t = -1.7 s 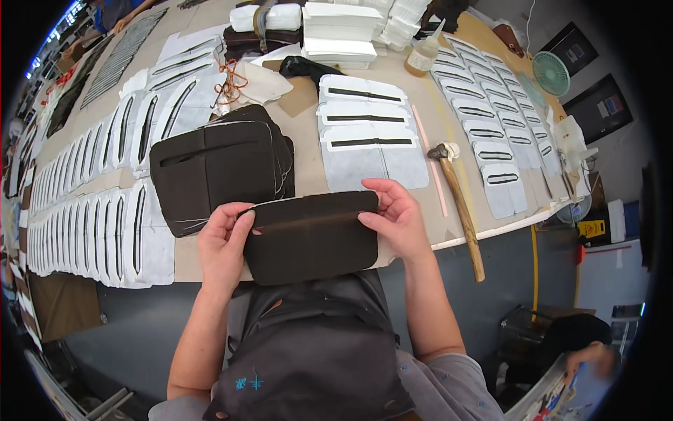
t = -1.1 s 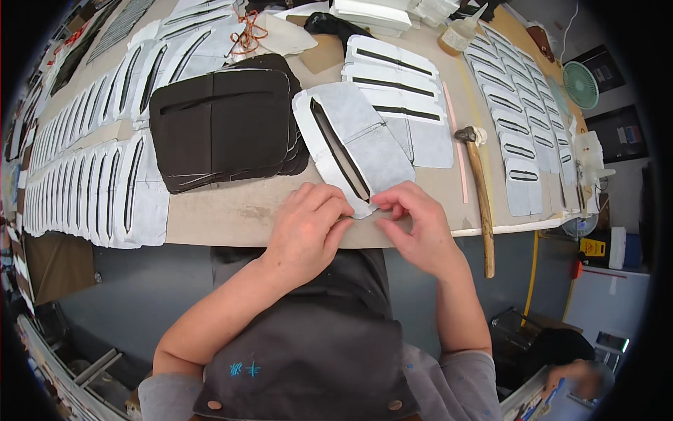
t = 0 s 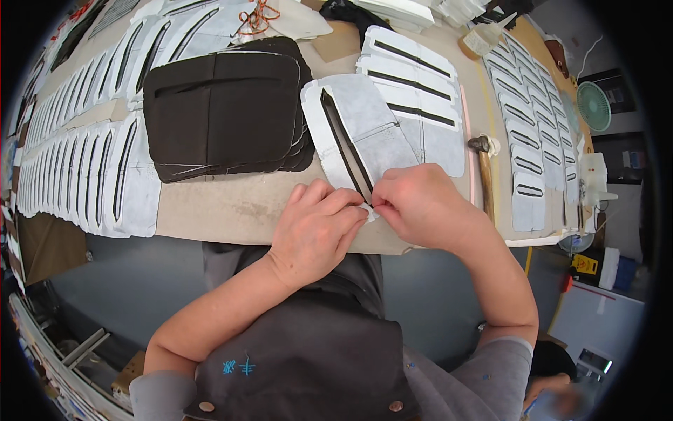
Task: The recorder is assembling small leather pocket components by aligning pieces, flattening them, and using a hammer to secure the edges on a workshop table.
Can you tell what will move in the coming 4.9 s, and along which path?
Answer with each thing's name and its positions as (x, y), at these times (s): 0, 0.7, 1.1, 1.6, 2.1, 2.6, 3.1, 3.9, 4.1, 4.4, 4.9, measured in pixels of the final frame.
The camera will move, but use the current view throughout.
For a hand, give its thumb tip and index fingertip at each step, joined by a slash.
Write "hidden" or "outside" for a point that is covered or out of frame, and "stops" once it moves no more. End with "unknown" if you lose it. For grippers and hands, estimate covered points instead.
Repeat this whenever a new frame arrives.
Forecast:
left hand: (355, 224)/(361, 217) (360, 224)/(365, 218) (358, 223)/(363, 219) (360, 224)/(365, 217) (355, 224)/(362, 218) (357, 219)/(366, 205) (356, 227)/(371, 211) (349, 226)/(363, 210) (344, 226)/(358, 211) (320, 209)/(354, 189) (329, 244)/(351, 198)
right hand: (383, 209)/(384, 206) (389, 207)/(394, 207) (395, 213)/(391, 213) (388, 209)/(391, 207) (385, 206)/(389, 203) (394, 217)/(391, 213) (394, 215)/(389, 209) (385, 202)/(386, 199) (393, 202)/(388, 193) (373, 234)/(377, 199) (353, 245)/(367, 212)

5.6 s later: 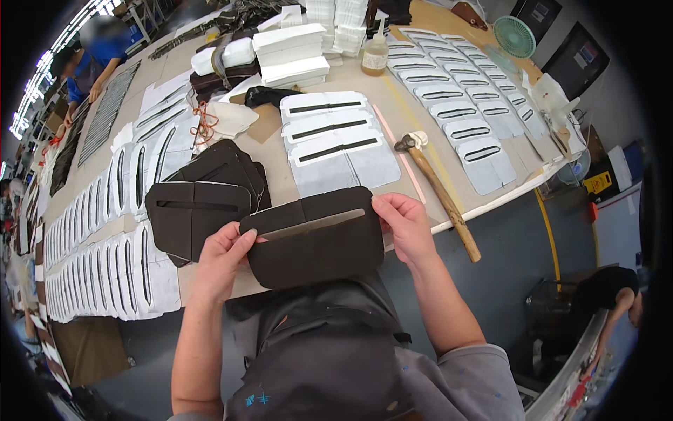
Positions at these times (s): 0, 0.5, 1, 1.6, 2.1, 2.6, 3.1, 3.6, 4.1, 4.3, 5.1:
dark slotted leather panel with white backing: (313, 238) (313, 247) (323, 245) (330, 242) (321, 244) (319, 246) (322, 247) (322, 246) (322, 211) stops
left hand: (255, 237)/(261, 239) (246, 236)/(261, 241) (254, 234)/(269, 245) (269, 244)/(270, 235) (271, 239)/(270, 231) (272, 240)/(270, 238) (275, 242)/(272, 241) (275, 244)/(273, 241) (292, 277)/(294, 265) (294, 274)/(292, 266) (292, 267)/(290, 263)
right hand: (375, 199)/(368, 205) (365, 212)/(362, 210) (374, 210)/(374, 207) (375, 204)/(378, 199) (284, 259)/(284, 243) (286, 256)/(287, 247) (285, 255)/(289, 249) (313, 249)/(310, 238) (366, 244)/(355, 231) (368, 254)/(366, 245) (303, 241)/(305, 237)

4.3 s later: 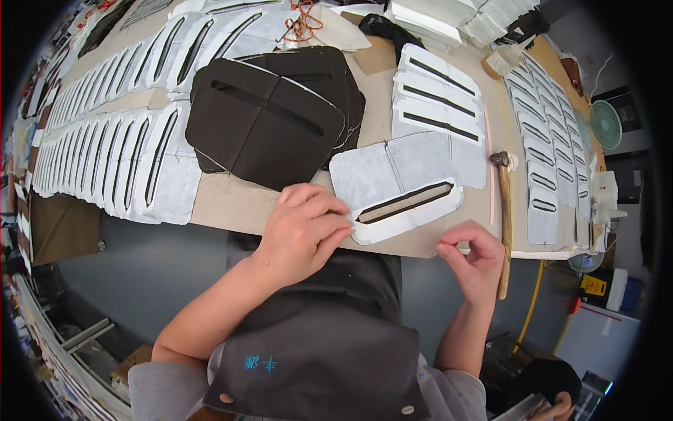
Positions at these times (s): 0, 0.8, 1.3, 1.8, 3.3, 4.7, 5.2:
dark slotted leather panel with white backing: (397, 186) (396, 184) (402, 192) (343, 177) (271, 98) stops
dark slotted leather panel with white backing: (442, 131) (442, 131) (442, 131) (442, 131) (382, 233) (392, 198) (396, 202)
left hand: (344, 232)/(348, 225) (344, 223)/(347, 220) (371, 257)/(376, 246) (289, 117)/(279, 110) (344, 215)/(366, 177) (408, 244)/(410, 237) (407, 239)/(412, 225)
right hand: (429, 248)/(434, 238) (367, 200)/(373, 198) (407, 257)/(418, 213) (445, 212)/(460, 180) (371, 187)/(367, 170) (421, 185)/(424, 166) (433, 234)/(426, 231)

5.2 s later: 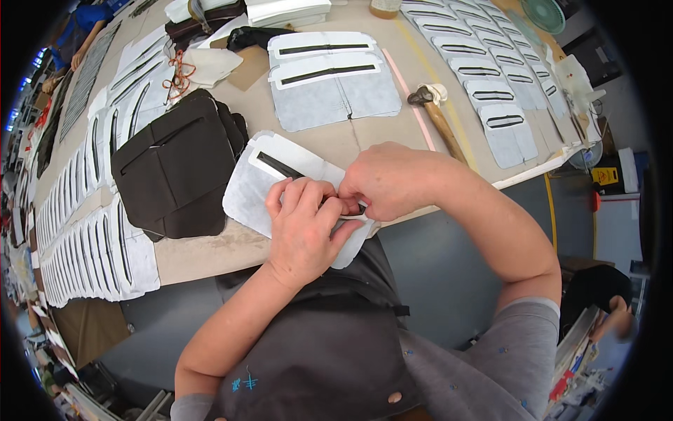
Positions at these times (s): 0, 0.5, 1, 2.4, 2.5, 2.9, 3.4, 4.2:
dark slotted leather panel with white backing: (298, 201) (296, 199) (299, 201) (327, 217) (326, 216) (319, 219) stops
left hand: (351, 224)/(344, 210) (348, 219)/(348, 211) (344, 213)/(338, 203) (283, 219)/(282, 189) (281, 222)/(282, 192) (266, 217)/(290, 211) (266, 215)/(269, 226) (258, 220)/(277, 214)
right hand: (374, 209)/(364, 209) (375, 205)/(368, 208) (379, 199)/(375, 204) (328, 213)/(326, 195) (317, 215)/(316, 199) (304, 216)/(305, 211) stops

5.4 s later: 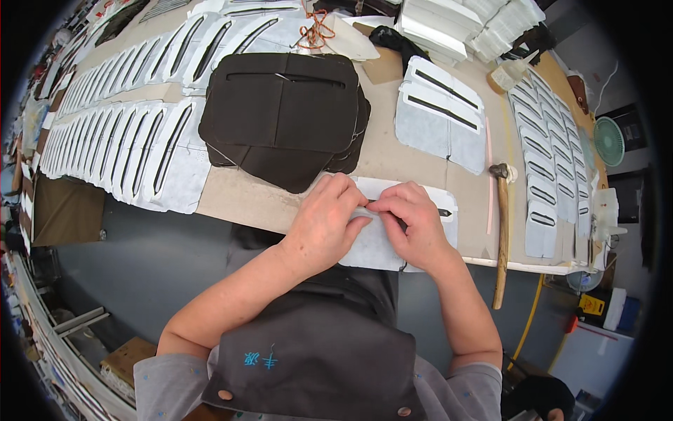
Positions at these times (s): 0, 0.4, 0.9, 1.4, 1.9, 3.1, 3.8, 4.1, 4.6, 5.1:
dark slotted leather panel with white backing: (397, 225) (395, 226) (398, 213) (396, 213) (397, 215) (386, 213) stops
left hand: (361, 220)/(364, 201) (357, 221)/(359, 213) (393, 197)/(408, 170) (388, 200)/(392, 187) (384, 214)/(392, 193) (391, 221)/(403, 207) (389, 220)/(404, 206) (401, 236)/(415, 226) stops
right hand: (384, 215)/(375, 210) (382, 222)/(370, 213) (402, 201)/(404, 191) (410, 205)/(405, 196) (410, 216)/(399, 197) (416, 229)/(412, 213) (428, 245)/(432, 236) (428, 234)/(433, 230) (432, 234)/(434, 232) (436, 231)/(438, 227)

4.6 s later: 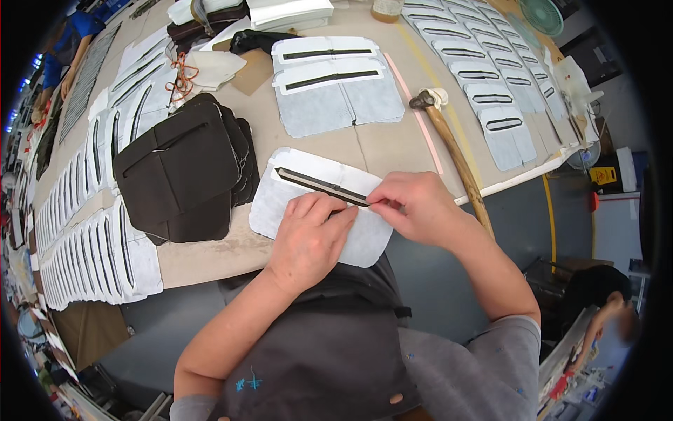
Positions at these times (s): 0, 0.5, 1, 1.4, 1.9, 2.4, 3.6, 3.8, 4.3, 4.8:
left hand: (345, 224)/(354, 211) (349, 224)/(356, 211) (348, 225)/(354, 212) (350, 222)/(355, 208) (347, 220)/(352, 205) (350, 217)/(353, 207) (345, 229)/(363, 209) (344, 229)/(363, 210) (326, 224)/(323, 211) (331, 224)/(330, 202)
right hand: (380, 206)/(380, 202) (384, 200)/(384, 195) (374, 202)/(376, 200) (370, 205)/(374, 201) (376, 210)/(373, 202) (382, 215)/(371, 208) (389, 225)/(380, 215) (397, 230)/(389, 218) (359, 225)/(353, 199) (355, 222)/(338, 200)

